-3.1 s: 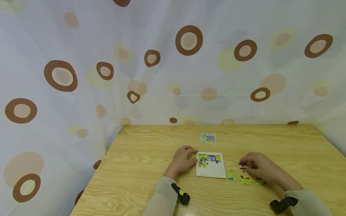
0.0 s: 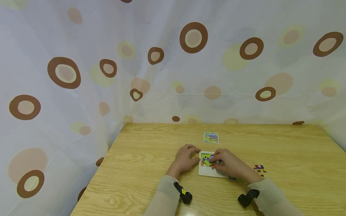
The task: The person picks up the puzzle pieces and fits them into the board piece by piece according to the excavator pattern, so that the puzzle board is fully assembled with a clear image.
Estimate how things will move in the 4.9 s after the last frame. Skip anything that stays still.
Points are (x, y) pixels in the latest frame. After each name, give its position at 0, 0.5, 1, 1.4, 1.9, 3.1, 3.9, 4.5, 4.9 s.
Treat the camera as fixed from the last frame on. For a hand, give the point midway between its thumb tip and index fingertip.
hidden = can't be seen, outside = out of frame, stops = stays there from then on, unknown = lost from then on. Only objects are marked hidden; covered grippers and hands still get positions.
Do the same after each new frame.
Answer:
right hand: (214, 162) (214, 162) (214, 162) (216, 160) (228, 159) (251, 162) (257, 166) (257, 166) (254, 163)

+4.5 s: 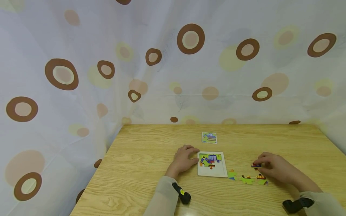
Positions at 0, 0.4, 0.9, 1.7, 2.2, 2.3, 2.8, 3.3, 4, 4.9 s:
purple and red edge puzzle piece: (257, 166) (253, 164) (244, 162) (225, 162) (217, 163) stops
right hand: (255, 165) (252, 162) (243, 161) (225, 161) (219, 162) stops

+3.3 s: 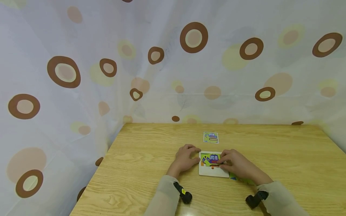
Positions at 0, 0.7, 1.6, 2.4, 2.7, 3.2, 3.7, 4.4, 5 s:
right hand: (220, 163) (220, 160) (220, 163) (221, 162) (223, 160) (228, 162) (232, 167) (233, 171) (233, 173)

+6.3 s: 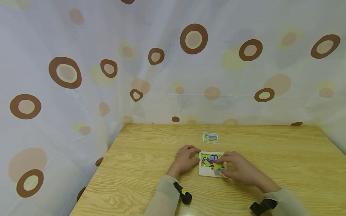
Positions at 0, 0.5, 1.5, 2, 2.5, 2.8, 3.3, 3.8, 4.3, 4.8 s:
green and blue corner puzzle piece: (218, 169) (208, 168) (204, 170) stops
right hand: (219, 165) (211, 165) (207, 168) (207, 168) (207, 168) (207, 167) (208, 165) (215, 165) (228, 166) (240, 169)

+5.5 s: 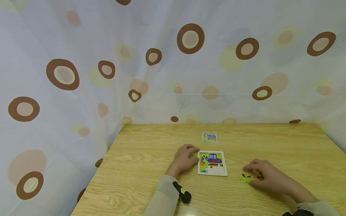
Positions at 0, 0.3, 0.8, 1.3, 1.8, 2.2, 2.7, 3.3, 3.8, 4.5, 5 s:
green edge puzzle piece with excavator track: (247, 178) (247, 178) (246, 177) (243, 175) (237, 170) (230, 169) (219, 168) (212, 169) stops
right hand: (245, 173) (245, 174) (243, 175) (240, 172) (235, 168) (230, 167) (219, 167) (213, 167) (212, 167) (212, 167) (215, 163)

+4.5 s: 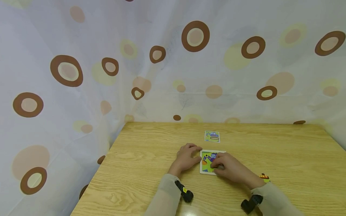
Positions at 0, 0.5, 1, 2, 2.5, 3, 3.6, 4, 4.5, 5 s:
green corner puzzle piece with excavator track: (265, 178) (265, 178) (265, 178) (265, 178) (265, 178) (265, 178) (264, 176) (262, 174) (254, 173) (242, 170)
right hand: (214, 167) (218, 162) (229, 160) (252, 164) (259, 172) (261, 175) (260, 174) (258, 172) (251, 172) (240, 169)

